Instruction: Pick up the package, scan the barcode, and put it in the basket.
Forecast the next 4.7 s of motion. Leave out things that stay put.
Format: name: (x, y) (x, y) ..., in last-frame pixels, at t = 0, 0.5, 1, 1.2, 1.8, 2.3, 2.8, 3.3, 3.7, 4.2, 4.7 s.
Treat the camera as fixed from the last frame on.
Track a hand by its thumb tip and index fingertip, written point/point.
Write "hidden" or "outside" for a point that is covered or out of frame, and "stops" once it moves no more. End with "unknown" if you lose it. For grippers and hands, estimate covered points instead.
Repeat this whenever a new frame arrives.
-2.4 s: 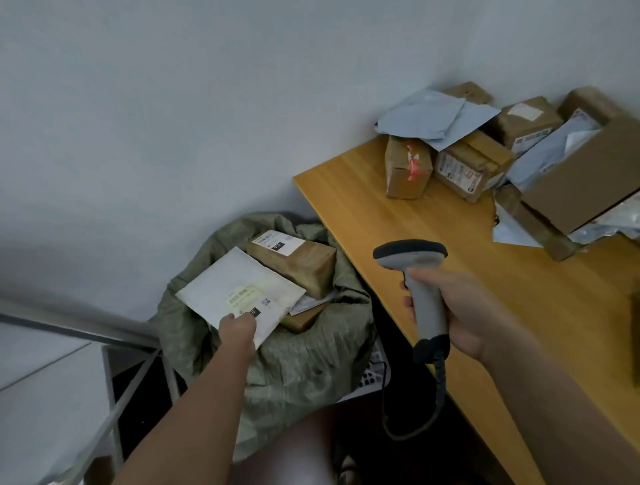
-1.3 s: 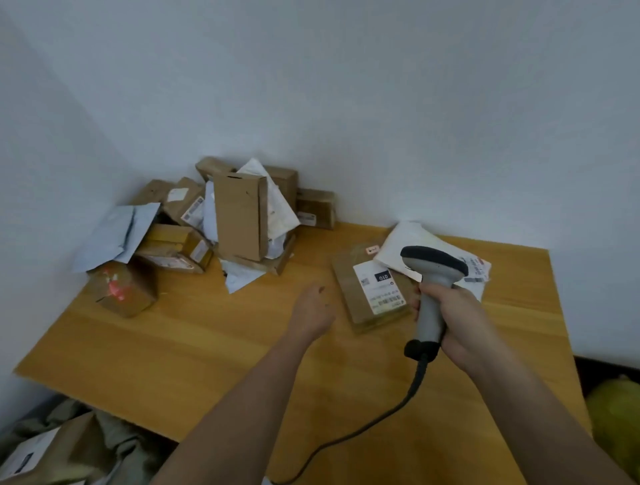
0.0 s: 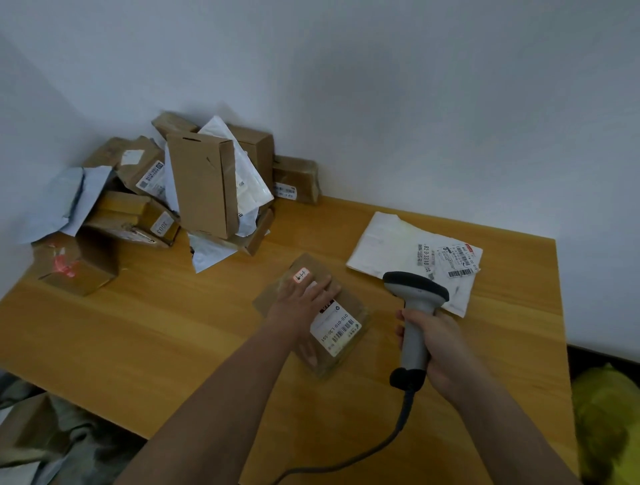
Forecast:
gray handheld barcode scanner: (417, 320) (354, 335) (282, 358) (257, 340) (11, 341) outside outside outside (40, 441) (330, 321) (478, 308)
flat brown box with white label: (312, 316) (243, 347) (228, 384) (205, 369) (77, 337) (79, 329) outside outside outside outside outside
left hand: (312, 361)/(335, 280) (244, 325)/(195, 314) (226, 367)/(216, 366) (196, 379)/(177, 350) (65, 354)/(37, 348) (64, 345)/(37, 341) outside outside outside (208, 311)/(192, 289) (365, 277)/(396, 241)
right hand: (396, 311)/(399, 308) (335, 326)/(337, 322) (261, 358)/(269, 352) (236, 335)/(244, 332) outside outside outside outside outside/(19, 428) (315, 300)/(314, 302) (467, 288)/(462, 290)

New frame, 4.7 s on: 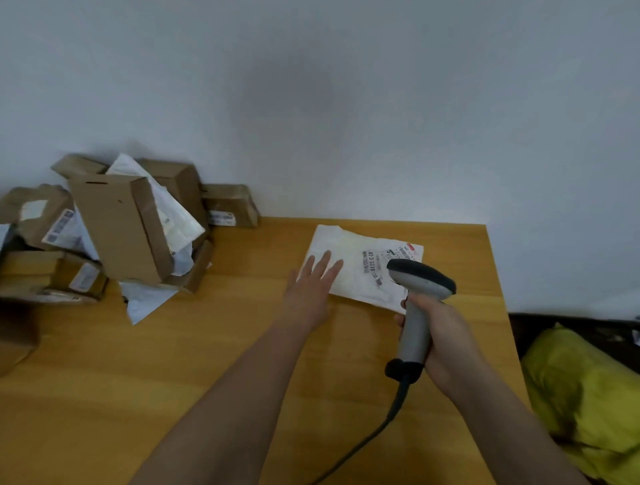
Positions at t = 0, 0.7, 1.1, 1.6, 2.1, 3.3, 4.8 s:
gray handheld barcode scanner: (418, 312) (346, 323) (224, 401) (163, 430) outside outside (31, 294)
white padded mailer with red logo: (362, 266) (233, 338) (178, 400) (154, 425) (46, 447) outside outside
left hand: (314, 295)/(338, 254) (231, 392)/(230, 374) (173, 421)/(152, 416) (163, 458)/(156, 439) outside/(66, 477) outside outside
right hand: (405, 295)/(402, 296) (330, 309)/(330, 310) (204, 387)/(208, 389) (126, 420)/(147, 406) outside outside outside/(12, 287)

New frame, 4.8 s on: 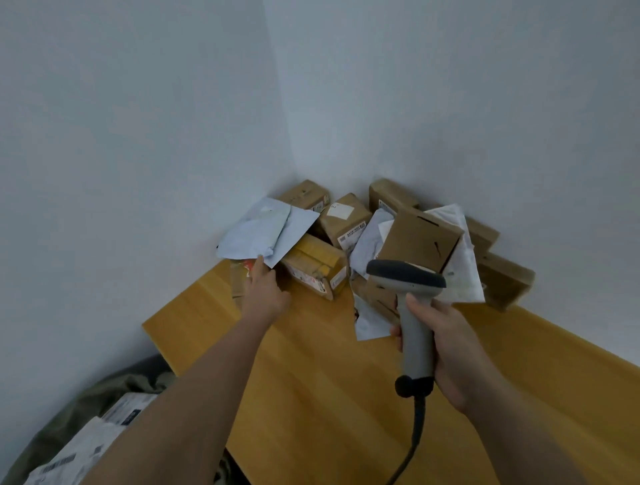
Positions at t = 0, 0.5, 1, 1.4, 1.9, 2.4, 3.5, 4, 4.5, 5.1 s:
gray handheld barcode scanner: (414, 318) (420, 322) (437, 356) (439, 401) (440, 436) (444, 422) (385, 411) (348, 408) (304, 418) (291, 438)
flat gray poly mailer: (293, 230) (305, 221) (304, 241) (334, 361) (335, 364) (311, 328) (269, 386) (279, 405) (279, 407) (260, 396)
crumpled gray poly mailer: (253, 231) (260, 233) (273, 327) outside stops
left hand: (285, 293)/(281, 287) (297, 280)/(288, 243) (283, 263)/(268, 235) (289, 397)/(277, 403) (295, 426)/(300, 384) (276, 388)/(285, 382) (263, 381)/(267, 353) (266, 439)/(259, 417) (253, 452)/(233, 451) (226, 447)/(225, 438)
right hand: (401, 295)/(391, 299) (406, 300)/(399, 303) (426, 326)/(416, 326) (425, 367)/(416, 368) (424, 400)/(414, 402) (428, 384)/(420, 389) (370, 382)/(364, 395) (331, 383)/(330, 390) (285, 392)/(285, 403) (266, 400)/(267, 408)

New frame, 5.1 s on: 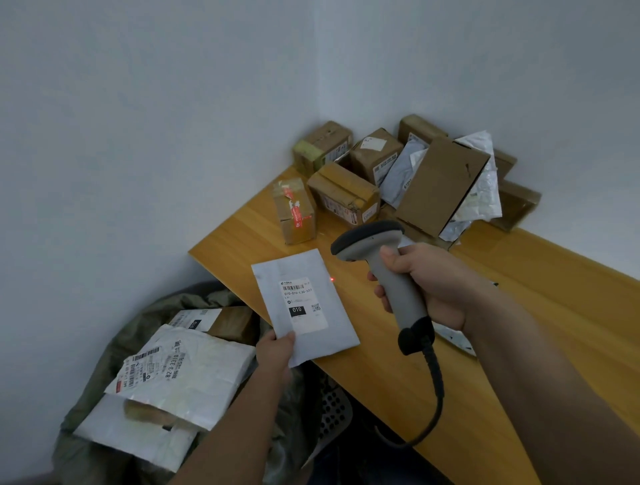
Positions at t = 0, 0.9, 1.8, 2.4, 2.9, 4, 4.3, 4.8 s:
gray handheld barcode scanner: (392, 277) (314, 298) (401, 298) (616, 313) (574, 312) (466, 304) (353, 329) (293, 345)
flat gray poly mailer: (305, 306) (203, 336) (150, 371) stops
crumpled gray poly mailer: (455, 335) (455, 335) (455, 335) (538, 300) (512, 299) (338, 298) (218, 343) (191, 358)
left hand: (291, 335)/(286, 331) (180, 371)/(177, 365) (251, 345)/(235, 331) (461, 345)/(470, 307) (464, 332)/(441, 301) (329, 334)/(323, 331) (210, 379)/(209, 378) (175, 387)/(170, 356)
right hand: (374, 250)/(366, 263) (289, 275)/(286, 290) (387, 274)/(379, 285) (615, 288)/(589, 297) (564, 287)/(549, 296) (442, 282)/(434, 295) (325, 312)/(327, 326) (263, 330)/(271, 341)

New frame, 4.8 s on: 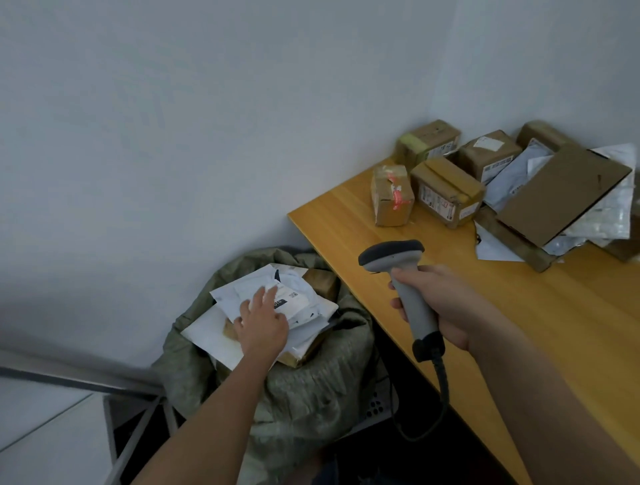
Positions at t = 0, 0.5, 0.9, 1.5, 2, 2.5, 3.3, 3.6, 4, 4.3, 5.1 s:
gray handheld barcode scanner: (410, 290) (458, 266) (487, 208) (523, 227) (541, 247) (565, 293) (637, 324) outside outside (613, 318) (552, 319)
crumpled gray poly mailer: (285, 298) (276, 289) (286, 292) stops
small cardboard box with red tape: (392, 195) (392, 195) (392, 195) (388, 195) (385, 212) (423, 260) (439, 277) (483, 289) (459, 291) (467, 295) (455, 307)
left hand: (276, 313)/(274, 289) (309, 280)/(306, 287) (369, 229)/(363, 212) (407, 206)/(398, 199) (419, 230)/(402, 229) (412, 244)/(403, 251) (481, 306)/(436, 267) (515, 294)/(471, 272) (443, 295)/(449, 308) (463, 289)/(458, 308) (463, 303)/(430, 319)
right hand: (388, 270)/(386, 284) (437, 243)/(434, 253) (474, 190)/(468, 199) (512, 210)/(504, 217) (529, 228)/(520, 235) (553, 268)/(539, 276) (620, 296)/(601, 302) outside/(633, 312) (625, 294)/(607, 303) (597, 288)/(581, 300) (543, 299)/(534, 303)

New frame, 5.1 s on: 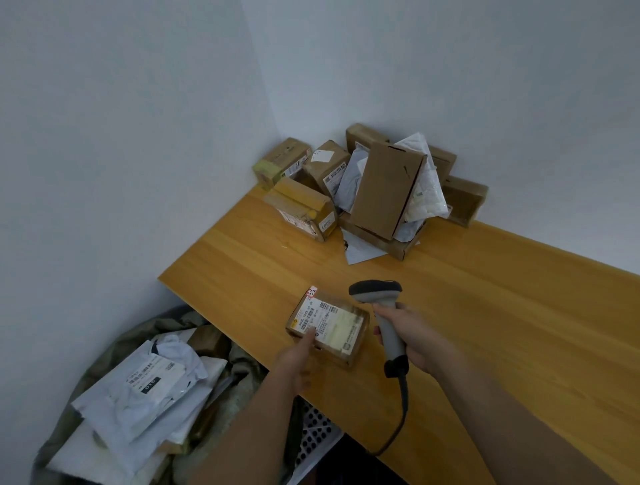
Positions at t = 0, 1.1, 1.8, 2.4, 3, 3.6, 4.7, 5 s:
gray handheld barcode scanner: (386, 320) (320, 231) (282, 225) (262, 247) (240, 352) (241, 402) (245, 395) (238, 399)
small cardboard box with red tape: (327, 325) (250, 258) (212, 271) (187, 294) (126, 402) (155, 390) (169, 419) (165, 438)
left hand: (319, 326)/(305, 348) (261, 282)/(232, 281) (224, 287)/(193, 292) (195, 306)/(169, 316) (107, 419)/(104, 423) (129, 404)/(132, 395) (151, 434)/(142, 413) (155, 450)/(143, 428)
right hand: (372, 304)/(372, 308) (298, 210)/(301, 224) (242, 195)/(248, 222) (223, 219)/(230, 241) (216, 368)/(217, 366) (222, 415)/(222, 399) (220, 420)/(225, 406) (210, 411)/(212, 410)

